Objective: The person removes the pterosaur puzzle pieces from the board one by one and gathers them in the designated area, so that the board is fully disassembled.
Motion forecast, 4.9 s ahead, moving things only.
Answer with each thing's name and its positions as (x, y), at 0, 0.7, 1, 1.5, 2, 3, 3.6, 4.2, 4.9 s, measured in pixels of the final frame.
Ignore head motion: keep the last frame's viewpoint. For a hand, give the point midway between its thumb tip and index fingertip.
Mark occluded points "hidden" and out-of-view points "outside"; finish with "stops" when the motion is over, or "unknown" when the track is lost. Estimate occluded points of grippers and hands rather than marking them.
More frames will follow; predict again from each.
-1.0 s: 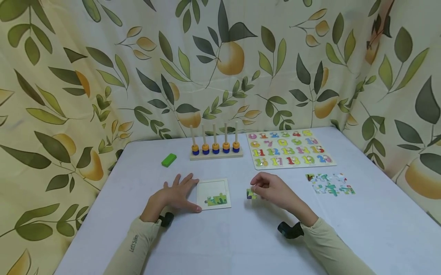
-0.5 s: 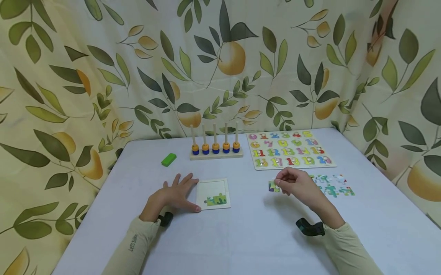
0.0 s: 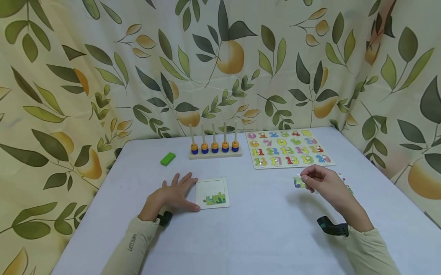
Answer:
green and purple corner puzzle piece: (300, 183) (323, 189) (326, 194) (325, 198) stops
right hand: (307, 175) (331, 185) (334, 189) (334, 193) (335, 195) (324, 182) (304, 168) (279, 157) (249, 157)

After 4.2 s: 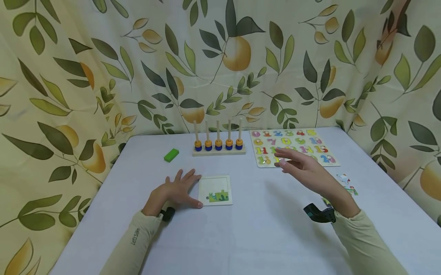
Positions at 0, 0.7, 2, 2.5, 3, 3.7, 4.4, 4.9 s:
right hand: (284, 157) (253, 156) (226, 190) (226, 195) (224, 198) (223, 201) stops

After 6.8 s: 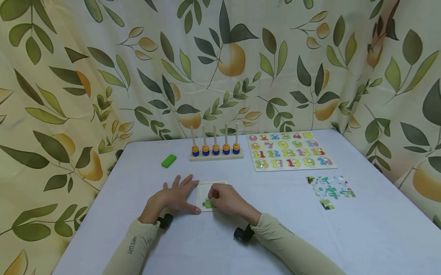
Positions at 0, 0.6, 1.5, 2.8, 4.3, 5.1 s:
light green edge puzzle piece: (209, 203) (210, 203) (218, 196) (251, 169) (313, 174) (340, 191)
right hand: (218, 200) (218, 199) (229, 190) (262, 165) (325, 168) (350, 187)

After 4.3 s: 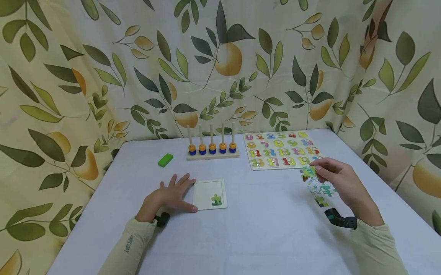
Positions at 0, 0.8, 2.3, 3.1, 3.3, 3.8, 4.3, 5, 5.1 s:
light green edge puzzle piece: (308, 172) (334, 188) (334, 201) stops
right hand: (320, 166) (343, 184) (348, 196) (339, 188) (334, 183) (320, 174) (299, 167) (267, 163) (263, 163)

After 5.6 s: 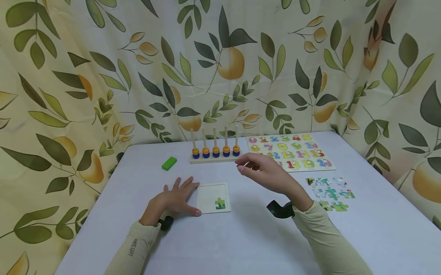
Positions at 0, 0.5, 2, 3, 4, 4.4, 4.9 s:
right hand: (244, 167) (232, 175) (227, 199) (227, 202) (226, 197) stops

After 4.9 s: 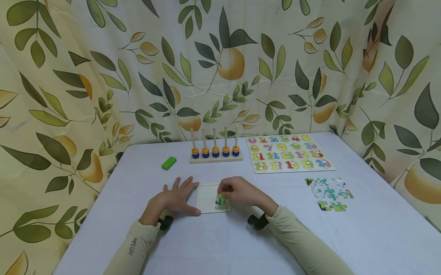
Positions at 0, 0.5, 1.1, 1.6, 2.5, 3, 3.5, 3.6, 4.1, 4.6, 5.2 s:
corner puzzle piece with dark green plant: (220, 199) (222, 199) (231, 192) (242, 182) (274, 162) (287, 158) (301, 161) (304, 162) (319, 169) (332, 178) (345, 188)
right hand: (228, 195) (230, 193) (237, 187) (247, 177) (280, 154) (292, 149) (303, 151) (307, 153) (321, 160) (334, 167) (349, 178)

